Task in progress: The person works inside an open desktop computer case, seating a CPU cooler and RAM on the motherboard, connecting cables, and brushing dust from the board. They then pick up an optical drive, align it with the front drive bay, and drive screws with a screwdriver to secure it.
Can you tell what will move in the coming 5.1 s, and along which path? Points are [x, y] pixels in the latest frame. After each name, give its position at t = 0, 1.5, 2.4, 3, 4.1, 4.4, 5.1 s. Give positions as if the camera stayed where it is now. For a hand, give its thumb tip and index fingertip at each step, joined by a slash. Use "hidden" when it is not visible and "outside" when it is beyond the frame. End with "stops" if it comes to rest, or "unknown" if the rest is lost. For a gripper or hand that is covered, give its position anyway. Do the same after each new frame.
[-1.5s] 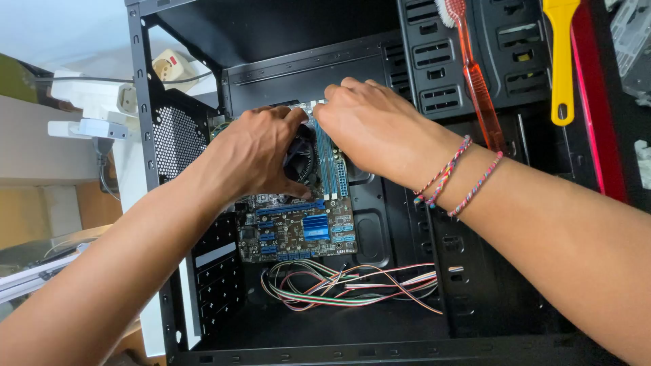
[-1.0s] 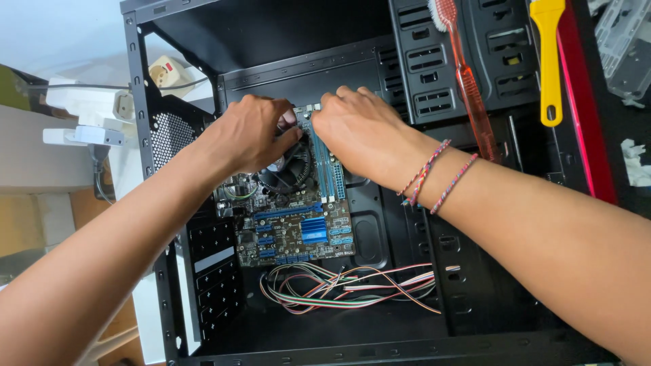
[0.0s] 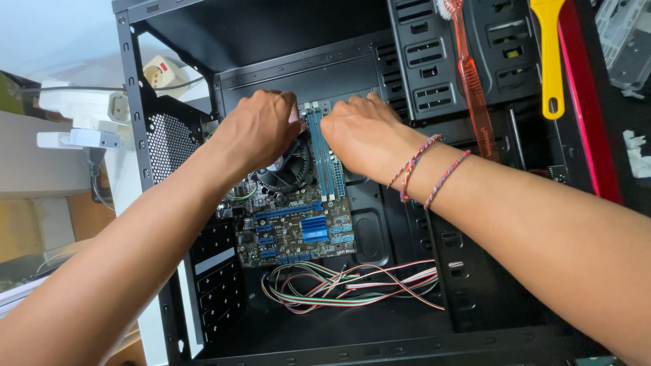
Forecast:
left hand: [304, 123]/[284, 114] [306, 123]/[288, 114] [307, 122]/[289, 117] [307, 123]/[292, 113] [314, 132]/[290, 115] [312, 130]/[291, 103] [299, 126]/[290, 101]

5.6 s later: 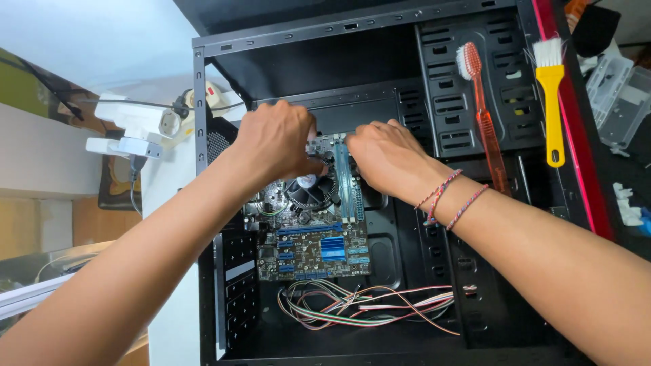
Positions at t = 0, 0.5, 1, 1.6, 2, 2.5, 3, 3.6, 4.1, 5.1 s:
left hand: [324, 177]/[306, 137] [301, 203]/[299, 162] [300, 185]/[303, 172] [301, 182]/[304, 170] [302, 177]/[307, 170] [310, 214]/[304, 172] [311, 215]/[306, 172] [312, 214]/[309, 169] [312, 213]/[305, 169] [314, 212]/[310, 150]
right hand: [364, 158]/[363, 155] [339, 159]/[330, 152] [338, 163]/[341, 163] [344, 150]/[345, 154] [332, 150]/[328, 148] [333, 146]/[338, 151] [343, 144]/[350, 149] [340, 144]/[349, 150] [337, 143]/[349, 149] [352, 147]/[356, 153]

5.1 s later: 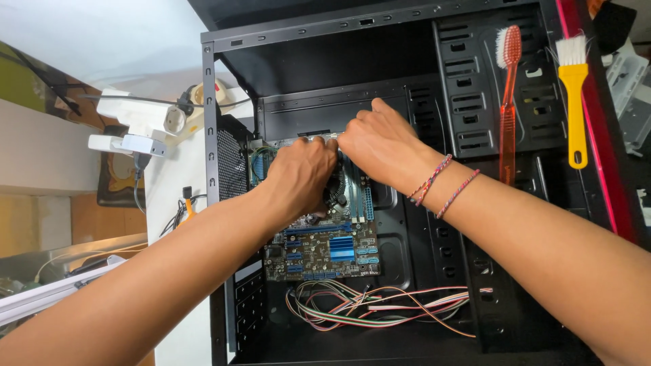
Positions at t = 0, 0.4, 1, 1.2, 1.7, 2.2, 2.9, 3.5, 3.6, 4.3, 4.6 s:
left hand: [323, 213]/[319, 150] [329, 218]/[322, 148] [333, 201]/[346, 190] [330, 196]/[349, 179] [331, 192]/[344, 181] [333, 190]/[346, 187] [342, 195]/[347, 181] [345, 208]/[344, 195] [345, 209]/[345, 193] [347, 204]/[345, 188] [348, 203]/[347, 186]
right hand: [363, 147]/[367, 153] [374, 166]/[378, 167] [383, 166]/[384, 168] [382, 172]/[382, 171] [383, 179]/[381, 174] [386, 167]/[381, 162] [382, 165]/[380, 159] [400, 234]/[392, 217] [396, 237]/[390, 218] [398, 226]/[383, 217] [387, 221]/[382, 218]

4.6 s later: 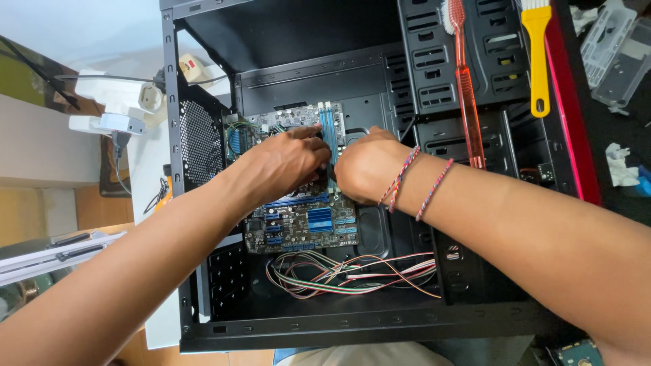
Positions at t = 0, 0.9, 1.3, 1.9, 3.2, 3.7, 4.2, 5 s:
left hand: [323, 171]/[323, 154] [289, 174]/[286, 130] [290, 172]/[287, 137] [285, 177]/[288, 142] [288, 177]/[285, 141] [286, 180]/[286, 140] [285, 177]/[287, 140] [286, 174]/[287, 137]
right hand: [364, 188]/[360, 186] [323, 166]/[322, 164] [317, 167]/[318, 166] [314, 163]/[325, 164] [314, 165]/[322, 162] [318, 171]/[330, 173] stops

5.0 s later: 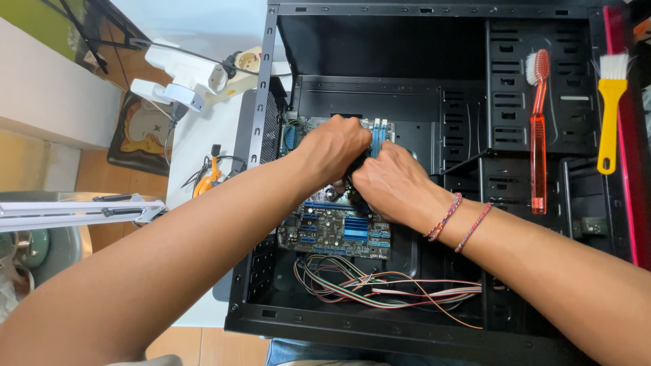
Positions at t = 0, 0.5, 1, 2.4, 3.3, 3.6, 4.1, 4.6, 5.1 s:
left hand: [336, 181]/[347, 148] [340, 197]/[346, 136] [341, 190]/[346, 141] stops
right hand: [373, 188]/[381, 192] [401, 156]/[403, 155] [391, 146]/[389, 136] [379, 137]/[376, 135] [378, 141]/[377, 131] [378, 131]/[373, 130] [381, 134]/[376, 133] [375, 133]/[377, 133] [380, 136]/[384, 138]

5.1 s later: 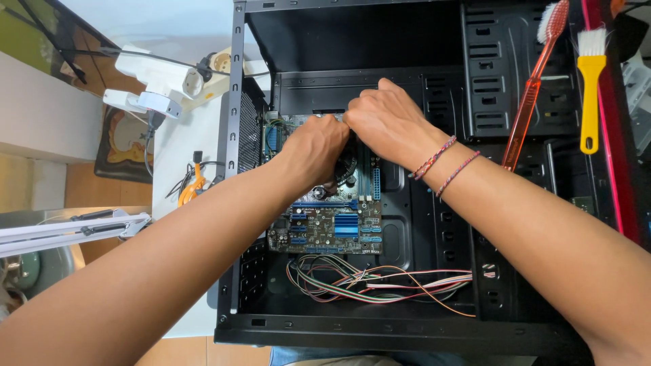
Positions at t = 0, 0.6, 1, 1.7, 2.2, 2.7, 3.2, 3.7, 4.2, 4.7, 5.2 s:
left hand: [327, 184]/[327, 149] [327, 186]/[325, 153] [329, 189]/[324, 153] [330, 184]/[325, 147] [331, 187]/[330, 144] [327, 159]/[327, 142] [330, 164]/[334, 139] [336, 190]/[327, 140] stops
right hand: [361, 127]/[366, 130] [359, 123]/[368, 128] [359, 124]/[369, 128] [359, 128]/[358, 121] [360, 131]/[350, 124] [360, 126]/[364, 126] [359, 125]/[353, 120] stops

